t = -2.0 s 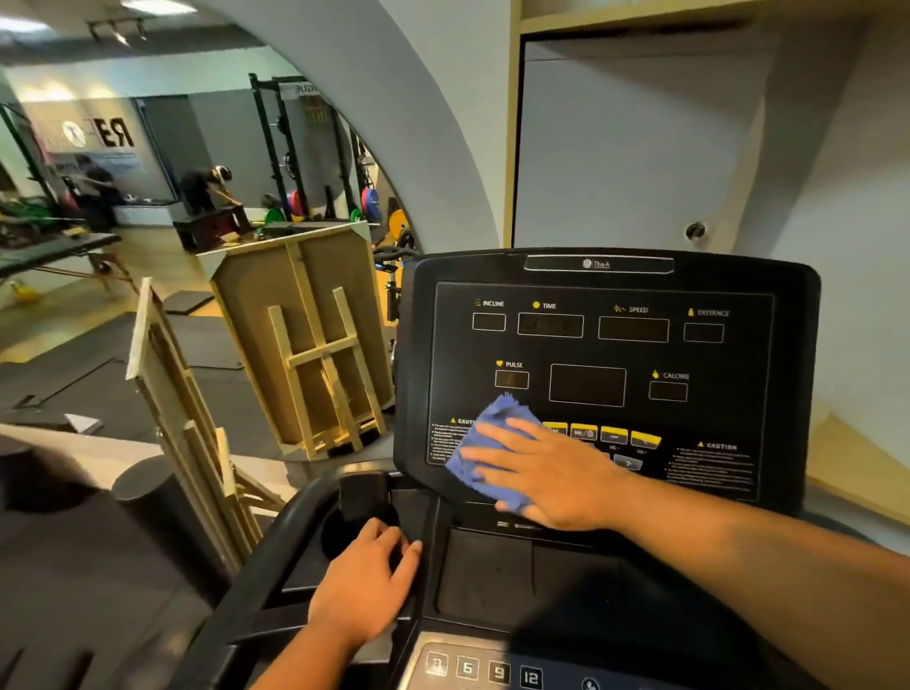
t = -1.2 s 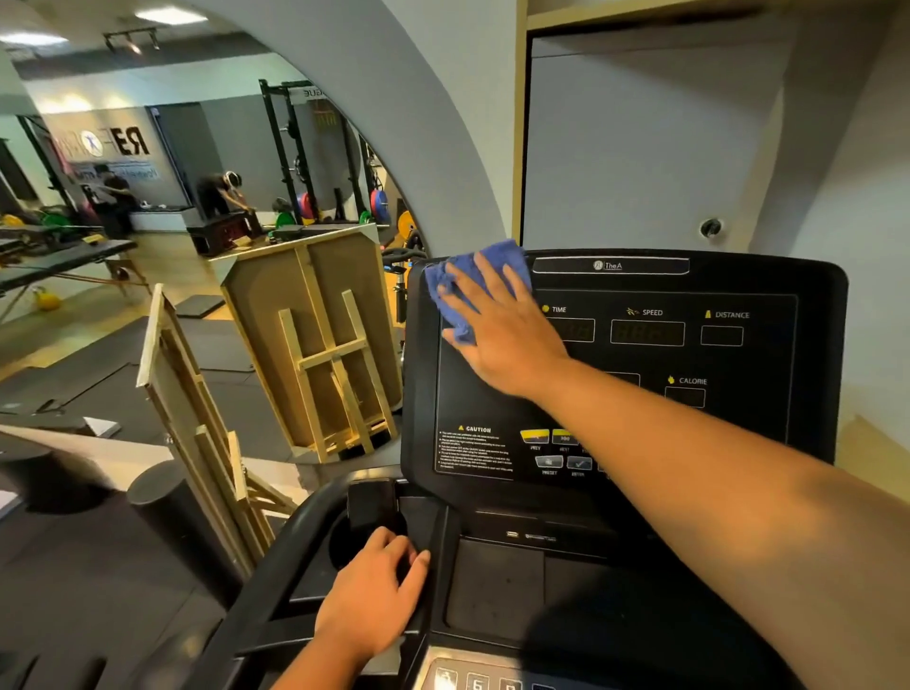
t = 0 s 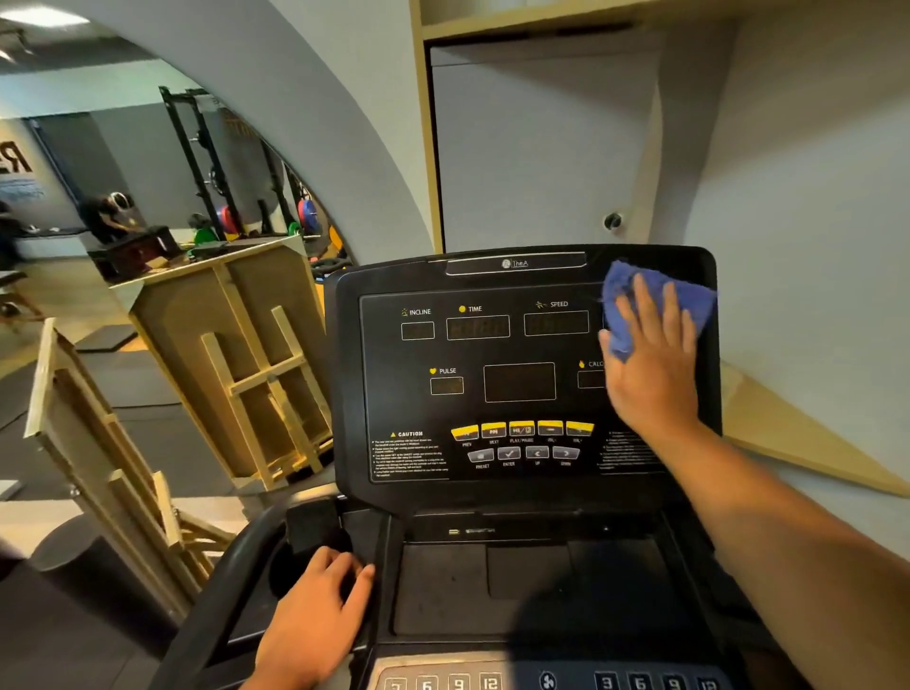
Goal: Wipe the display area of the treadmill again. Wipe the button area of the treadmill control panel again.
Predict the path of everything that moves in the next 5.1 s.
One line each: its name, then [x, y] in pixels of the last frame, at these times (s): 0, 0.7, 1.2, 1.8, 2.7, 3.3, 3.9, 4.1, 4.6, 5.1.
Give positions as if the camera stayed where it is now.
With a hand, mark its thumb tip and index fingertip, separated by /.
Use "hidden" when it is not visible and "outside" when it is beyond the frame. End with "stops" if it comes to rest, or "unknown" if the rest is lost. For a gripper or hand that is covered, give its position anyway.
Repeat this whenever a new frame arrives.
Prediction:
blue cleaning cloth: [655, 309] [408, 464] [635, 484] [802, 671] outside outside outside outside outside outside
left hand: [374, 561]/[369, 576] [372, 562]/[367, 582] [369, 565]/[366, 587] [344, 689]/[338, 623] outside outside outside outside outside outside
right hand: [603, 338]/[618, 295] [401, 520]/[385, 478] [610, 517]/[604, 470] [849, 654]/[826, 653] outside outside outside/[451, 671] outside outside outside

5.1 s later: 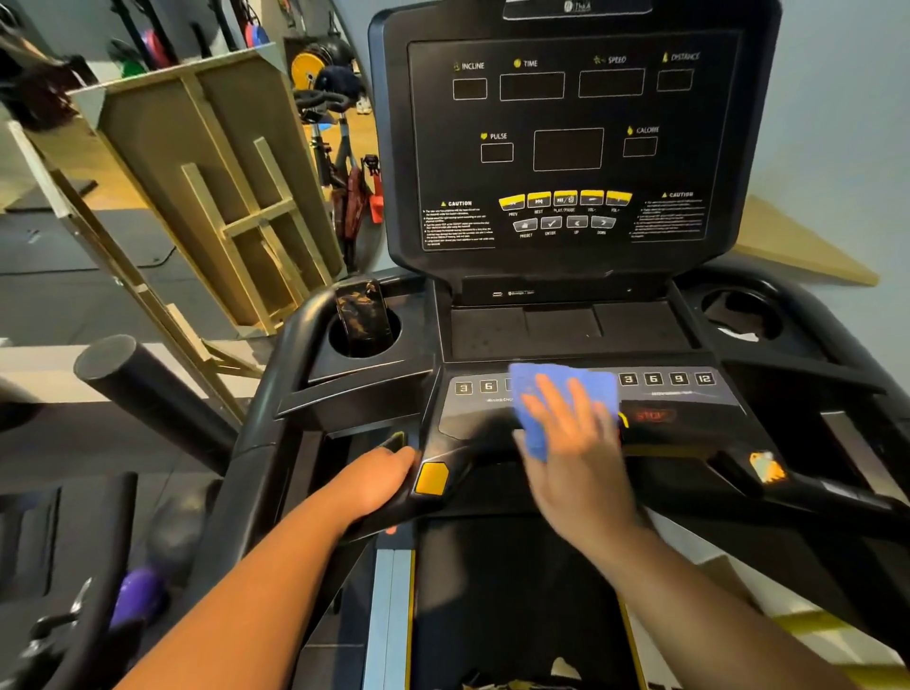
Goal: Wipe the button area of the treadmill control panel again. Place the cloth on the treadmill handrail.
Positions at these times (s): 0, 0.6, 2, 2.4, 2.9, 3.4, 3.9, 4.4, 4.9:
blue cleaning cloth: [563, 404] [662, 388] [682, 379] [656, 387] [512, 464] [523, 441] [465, 437] [469, 445] [402, 412]
left hand: [406, 451]/[406, 474] [407, 452]/[409, 491] [406, 458]/[415, 488] [408, 450]/[414, 487] [400, 450]/[413, 475] [479, 368]/[492, 394] [465, 382]/[462, 380] [441, 414]/[438, 388] [339, 400]/[358, 335]
right hand: [523, 438]/[529, 403] [632, 419]/[624, 383] [626, 400]/[654, 368] [620, 414]/[635, 376] [509, 507]/[485, 466] [510, 395]/[505, 416] [507, 417]/[482, 420] [511, 436]/[486, 413] [465, 386]/[438, 389]

